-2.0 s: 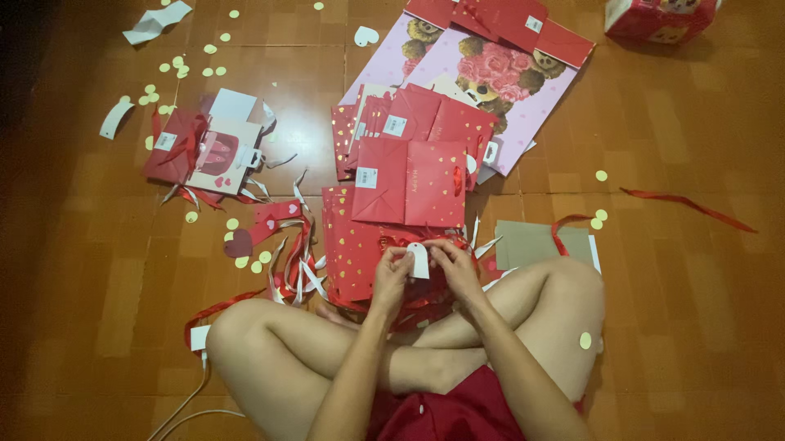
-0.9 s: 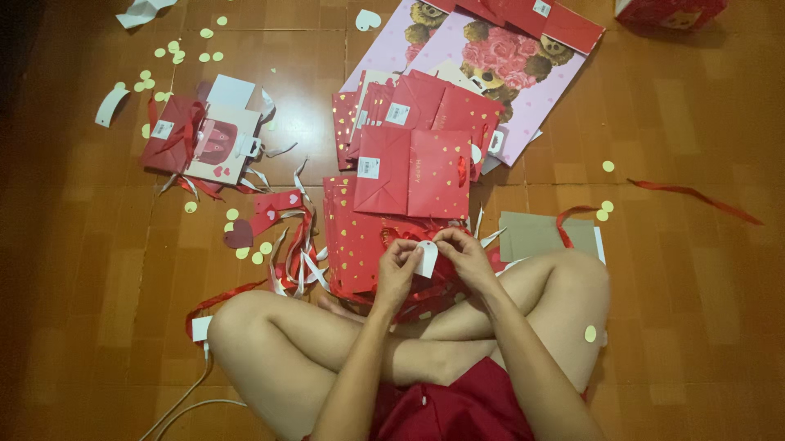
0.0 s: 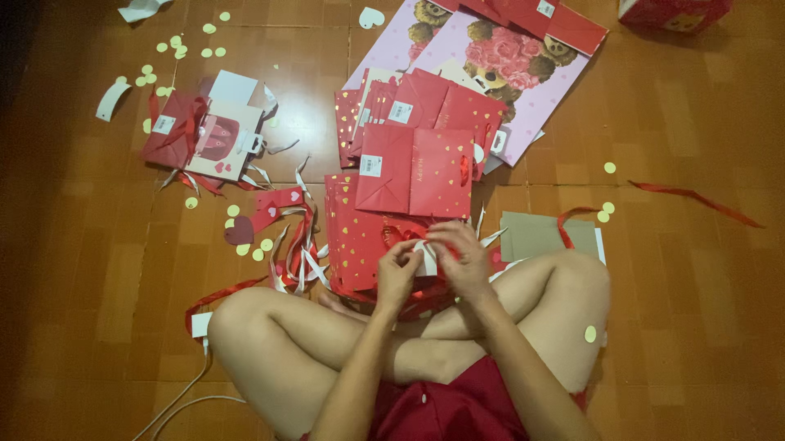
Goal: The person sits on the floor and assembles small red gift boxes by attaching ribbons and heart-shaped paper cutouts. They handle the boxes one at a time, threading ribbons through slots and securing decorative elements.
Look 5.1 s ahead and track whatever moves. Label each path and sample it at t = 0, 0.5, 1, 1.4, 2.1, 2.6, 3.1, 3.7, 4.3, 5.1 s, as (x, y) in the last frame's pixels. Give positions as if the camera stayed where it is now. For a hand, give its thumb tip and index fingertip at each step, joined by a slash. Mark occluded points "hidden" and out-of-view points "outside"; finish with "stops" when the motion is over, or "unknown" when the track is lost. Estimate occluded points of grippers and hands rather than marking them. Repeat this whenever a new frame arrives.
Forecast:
white-backed heart tag: (426, 257) (419, 254) (419, 258) (422, 258) (423, 261) (424, 256) (421, 221) (428, 186) stops
bunch of red ribbons: (410, 235) (429, 242) (419, 238) (419, 238) (421, 237) (419, 237) (420, 245) (423, 253) (426, 254) (417, 259)
left hand: (419, 253)/(420, 242) (413, 248)/(411, 244) (426, 255)/(418, 246) (420, 248)/(424, 243) (418, 249)/(412, 257) (426, 250)/(423, 246) (425, 253)/(409, 231) (393, 250)/(399, 232) (421, 270)/(422, 267) (397, 238)/(403, 230)
right hand: (433, 243)/(429, 237) (462, 232)/(455, 232) (431, 250)/(434, 246) (436, 252)/(437, 248) (429, 257)/(433, 250) (437, 258)/(434, 249) (438, 235)/(434, 227) (437, 229)/(434, 222) (438, 238)/(436, 230) (421, 273)/(422, 268)

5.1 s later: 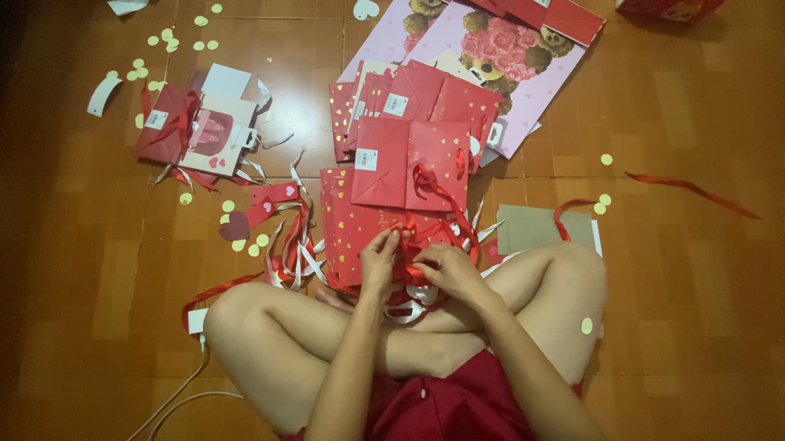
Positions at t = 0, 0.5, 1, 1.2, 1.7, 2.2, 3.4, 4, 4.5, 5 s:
bunch of red ribbons: (415, 254) (423, 253) (416, 250) (420, 251) (435, 255) (430, 253) (422, 283) stops
left hand: (394, 232)/(400, 225) (378, 216)/(381, 207) (382, 212)/(387, 204) (376, 210)/(382, 204) (432, 290)/(435, 287) (428, 292)/(429, 290) (408, 240)/(406, 241) (414, 249)/(414, 238) stops
right hand: (419, 267)/(419, 262) (458, 241)/(450, 222) (427, 237)/(427, 229) (433, 246)/(435, 240) (443, 246)/(433, 234) (442, 254)/(436, 236) (432, 232)/(432, 228) (429, 237)/(430, 217) (429, 241)/(425, 231) (428, 249)/(429, 239)

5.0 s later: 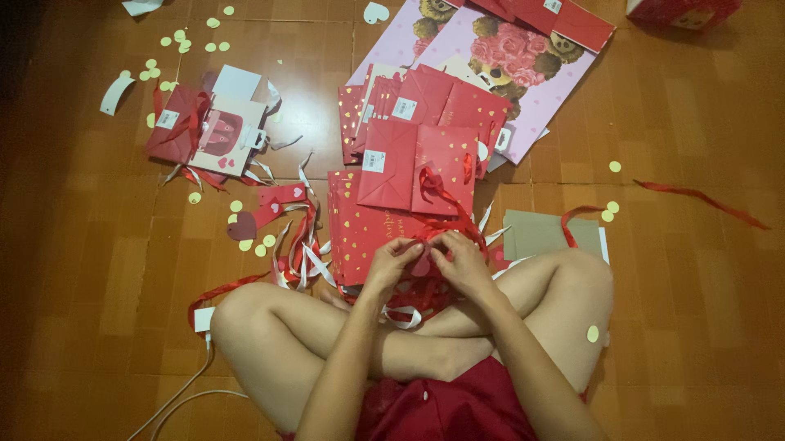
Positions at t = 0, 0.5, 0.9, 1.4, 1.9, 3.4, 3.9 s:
dark red heart tag: (422, 258) (423, 257) (422, 260) (421, 264) (418, 258) (429, 262) (432, 211)
left hand: (418, 247)/(419, 246) (415, 244)/(419, 241) (421, 246)/(418, 242) (420, 252)/(427, 247) (411, 239)/(419, 233) (422, 248)/(424, 241) (408, 233)/(410, 228)
right hand: (433, 252)/(434, 243) (436, 248)/(430, 242) (437, 244)/(434, 251) (436, 255)/(439, 249) (442, 260)/(447, 255) (439, 248)/(436, 248) (449, 200)/(446, 201)

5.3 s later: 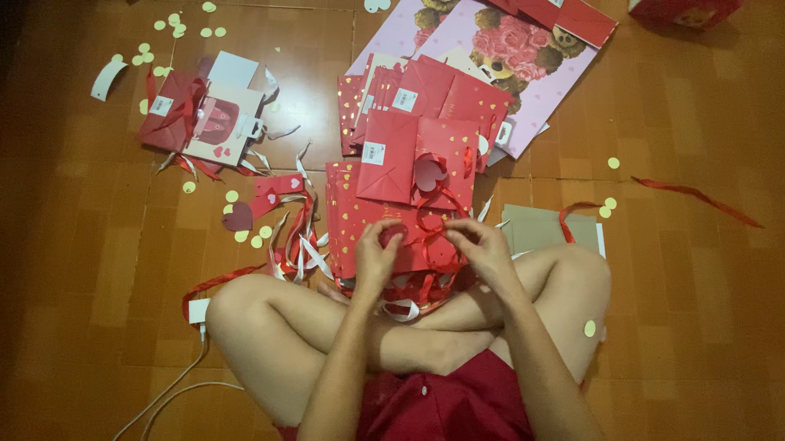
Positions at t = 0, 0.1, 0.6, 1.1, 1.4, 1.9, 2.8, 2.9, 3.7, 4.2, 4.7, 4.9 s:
dark red heart tag: (392, 236) (395, 239) (397, 232) (402, 237) (409, 242) (411, 240) (411, 240) (410, 242) (410, 249) (407, 249) (414, 251) (422, 246)
left hand: (400, 235)/(394, 221) (406, 240)/(400, 224) (408, 235)/(404, 229) (412, 238)/(405, 232) (416, 243)/(412, 236) (417, 241)/(415, 234) (413, 242)/(409, 233) (413, 242)/(408, 233) (406, 236)/(409, 234) (405, 235)/(408, 236) (422, 246)/(420, 244) (404, 228)/(414, 233)
right hand: (450, 234)/(447, 224) (461, 218)/(456, 209) (433, 248)/(432, 244) (431, 253)/(438, 253) (424, 257)/(430, 252) (422, 251)/(426, 245) (431, 249)/(430, 246) (431, 249)/(429, 244) (445, 284)/(448, 281) (445, 337)/(445, 335) (434, 261)/(433, 259) (441, 250)/(441, 244)

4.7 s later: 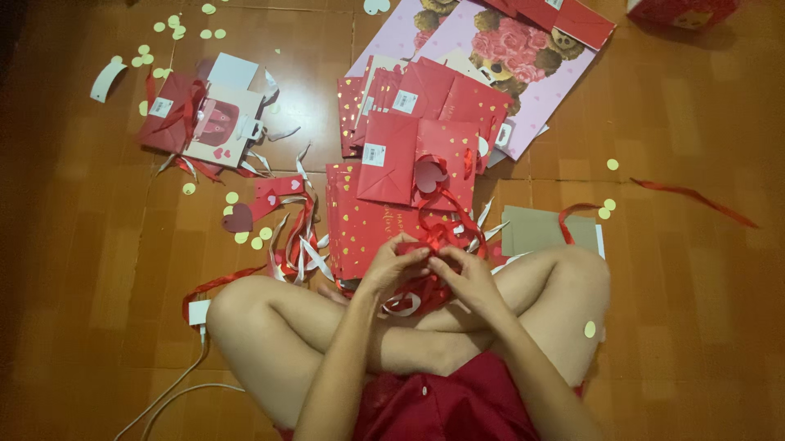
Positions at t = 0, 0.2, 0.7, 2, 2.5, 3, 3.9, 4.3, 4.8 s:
dark red heart tag: (413, 252) (421, 247) (427, 155) (415, 173) stops
bunch of red ribbons: (432, 269) (428, 274) (439, 270) (429, 268) (433, 268) (431, 273) (422, 267) (421, 266) (419, 291)
left hand: (422, 247)/(419, 245) (404, 229)/(414, 234) (396, 228)/(398, 229) (420, 244)/(417, 239) (417, 275)/(414, 272) (401, 289)/(400, 286) (409, 256)/(406, 246) (404, 251)/(400, 243) (412, 255)/(410, 266)
right hand: (434, 262)/(433, 260) (441, 251)/(441, 245) (453, 154)/(447, 158) (433, 241)/(430, 244) (446, 238)/(442, 245) (424, 258)/(422, 264) (442, 251)/(439, 249) (438, 253)/(437, 254) (446, 248)/(447, 243)

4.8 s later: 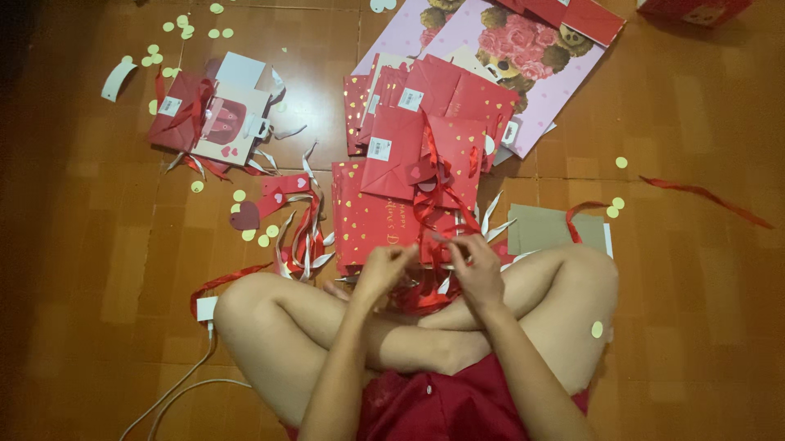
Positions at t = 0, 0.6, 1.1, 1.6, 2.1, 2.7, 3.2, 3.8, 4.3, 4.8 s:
red and pink heart tag: (439, 240) (428, 248) (422, 261) (417, 256) (421, 255) (425, 262) (424, 260) (427, 262) (462, 245) (480, 231)
left hand: (417, 253)/(415, 265) (410, 248)/(415, 241) (419, 251)/(425, 250) (413, 245)/(420, 243) (417, 244)/(423, 243) (423, 249)/(427, 249) (420, 248)/(427, 247) (422, 253)/(424, 247) (417, 233)/(408, 220) (442, 308)/(434, 301)
right hand: (451, 247)/(452, 241) (449, 240)/(447, 234) (439, 249)/(439, 243) (434, 250)/(436, 246) (435, 255)/(431, 246) (439, 260)/(437, 252) (445, 304)/(445, 299) (456, 272)/(443, 264) (481, 249)/(473, 247) (501, 237)/(489, 239)

